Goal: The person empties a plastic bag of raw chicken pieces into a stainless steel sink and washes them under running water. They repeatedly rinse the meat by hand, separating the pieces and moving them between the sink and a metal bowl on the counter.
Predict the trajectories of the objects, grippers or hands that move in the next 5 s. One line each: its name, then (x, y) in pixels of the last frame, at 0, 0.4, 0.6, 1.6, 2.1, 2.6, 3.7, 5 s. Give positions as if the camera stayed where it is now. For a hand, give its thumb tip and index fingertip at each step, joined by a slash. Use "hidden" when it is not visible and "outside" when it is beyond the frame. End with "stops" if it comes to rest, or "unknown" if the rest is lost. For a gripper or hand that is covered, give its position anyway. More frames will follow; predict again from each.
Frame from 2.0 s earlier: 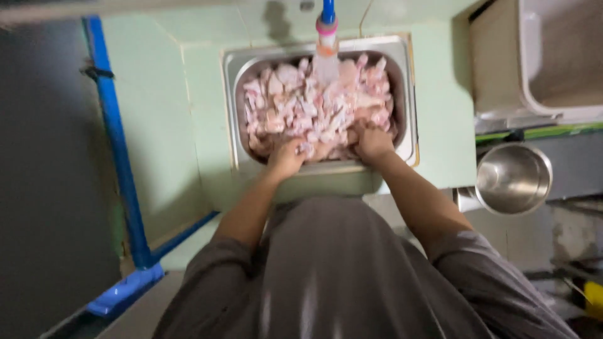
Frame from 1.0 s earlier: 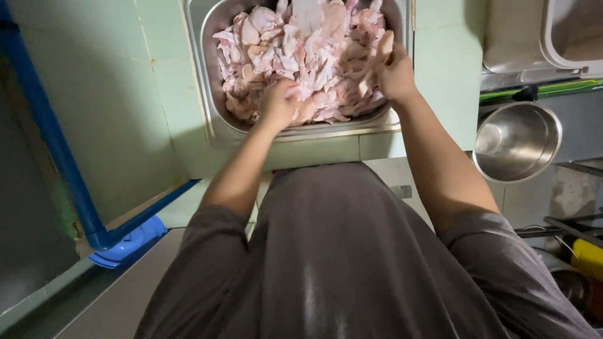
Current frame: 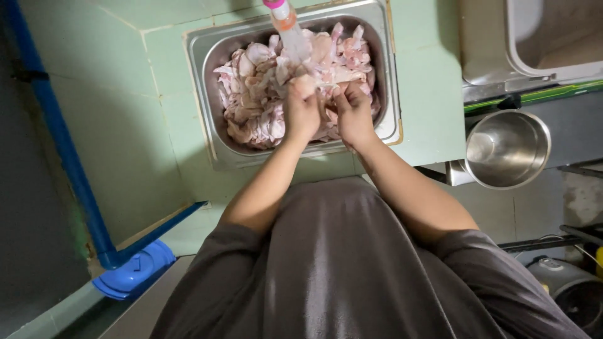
chicken wing piece: (304, 87) (281, 68) (305, 76) (514, 17) stops
small chicken skin scrap: hidden (397, 128) (496, 131) (486, 159) stops
broad pink chicken thigh: hidden hidden hidden hidden (317, 53) (315, 71) (380, 102) (389, 49)
left hand: (317, 90)/(309, 85) (276, 62)/(285, 58) (296, 56)/(315, 51) (348, 81)/(353, 61) (319, 69)/(309, 56) (306, 73)/(313, 74) (355, 92)/(362, 80) (383, 25)/(388, 21)
right hand: (336, 87)/(330, 96) (408, 107)/(406, 109) (503, 131)/(504, 133) (507, 137)/(501, 137) (403, 124)/(397, 125) (338, 92)/(337, 91) (417, 102)/(408, 116) (553, 137)/(553, 142)

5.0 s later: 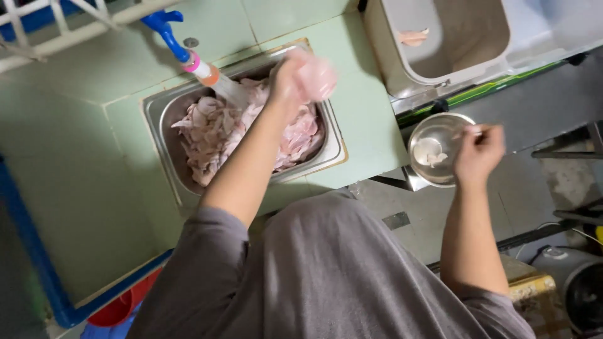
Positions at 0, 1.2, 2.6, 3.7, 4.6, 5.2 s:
broad pink chicken thigh: (316, 79) (429, 32) stops
handful of bony chicken pieces: hidden hidden (160, 196) (226, 131) (157, 160) (220, 135)
left hand: (302, 62)/(306, 57) (294, 90)/(283, 81) (158, 185)/(168, 182) (230, 141)/(222, 125) (167, 151)/(159, 151) (228, 125)/(222, 123)
right hand: (473, 128)/(473, 132) (358, 142)/(358, 140) (231, 96)/(225, 95) (218, 134)/(211, 135) (295, 159)/(298, 146) (241, 123)/(233, 114)

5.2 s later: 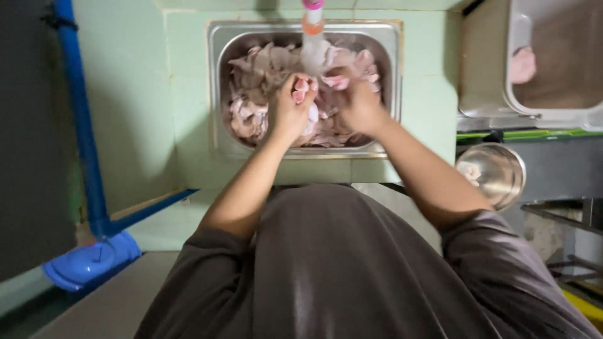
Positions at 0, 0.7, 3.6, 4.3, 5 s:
handful of bony chicken pieces: (301, 92) (367, 75) hidden hidden hidden
left hand: (314, 85)/(308, 81) (396, 84)/(368, 68) (278, 52)/(269, 44) (265, 82)/(262, 71) (264, 63)/(258, 55)
right hand: (329, 88)/(322, 76) (355, 86)/(359, 80) (564, 80)/(565, 88) (342, 103)/(340, 105) (344, 118)/(340, 121)

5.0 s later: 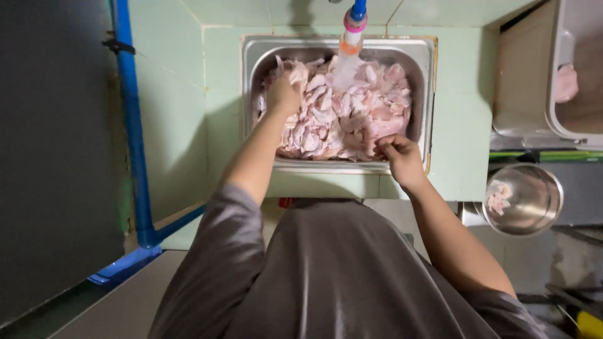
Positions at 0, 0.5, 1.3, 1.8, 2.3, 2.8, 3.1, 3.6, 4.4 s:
plump chicken leg piece: (294, 75) (360, 108) (420, 121) (436, 145) (581, 116) (564, 52) stops
thin chicken fat scrap: hidden hidden hidden (435, 149) (382, 109) (507, 166) (554, 192) (497, 197) hidden
pale chicken piece: hidden hidden hidden hidden hidden hidden hidden (288, 72) (368, 69)
left hand: (300, 85)/(293, 76) (346, 110)/(347, 117) (438, 105)/(435, 112) (437, 142)/(412, 151) (387, 111)/(380, 117) (502, 184)/(507, 177) (433, 132)/(427, 143) (295, 88)/(295, 84) (370, 67)/(368, 62)
right hand: (379, 143)/(375, 145) (356, 119)/(361, 113) (432, 125)/(437, 117) (458, 151)/(455, 147) outside (504, 168)/(500, 168) (556, 194)/(552, 191) (497, 197)/(495, 196) (372, 114)/(380, 96)

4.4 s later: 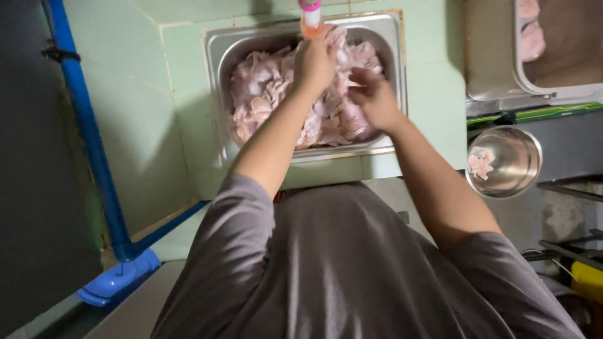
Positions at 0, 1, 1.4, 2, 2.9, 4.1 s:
pale chicken piece: (334, 45) outside hidden hidden hidden hidden
large chicken piece with loose skin: hidden hidden hidden (341, 85) (306, 91) (332, 93)
left hand: (336, 42)/(334, 38) (317, 78)/(316, 80) (365, 121)/(367, 89) (347, 91)/(347, 86) (287, 66)/(306, 76) (357, 93)/(347, 90)
right hand: (345, 92)/(350, 72) outside outside (478, 80)/(477, 76) (316, 87)/(312, 95) (343, 81)/(341, 96)

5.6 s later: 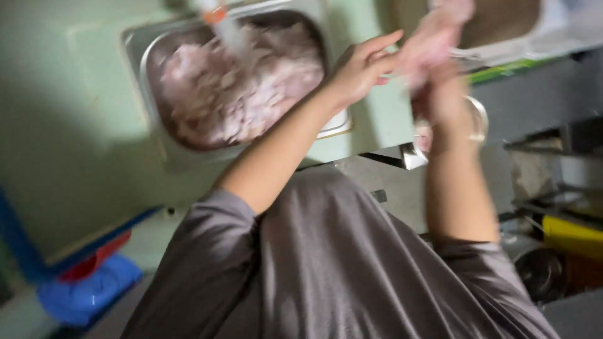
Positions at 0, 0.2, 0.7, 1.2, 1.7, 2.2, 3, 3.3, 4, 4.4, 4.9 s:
large chicken piece with loose skin: (433, 40) outside outside stops
handful of chicken wing tips: hidden hidden hidden hidden hidden (245, 127) (187, 149) (172, 156) (214, 113) (297, 101) (327, 130)
left hand: (396, 56)/(397, 34) (304, 69)/(308, 58) (265, 108)/(256, 80) (222, 94)/(226, 93) (230, 131)/(223, 126) (235, 126)/(237, 129) (186, 139)/(191, 149) (165, 138)/(172, 141) (216, 104)/(203, 98) (220, 65)/(223, 59) (193, 61)/(199, 49)
right hand: (429, 61)/(424, 68) outside (358, 86)/(353, 86) (264, 105)/(266, 110) (252, 103)/(257, 92) (258, 101)/(265, 98) (245, 119)/(242, 107) (230, 123)/(217, 114) (243, 98)/(236, 93) (296, 92)/(294, 89) (325, 116)/(319, 115)

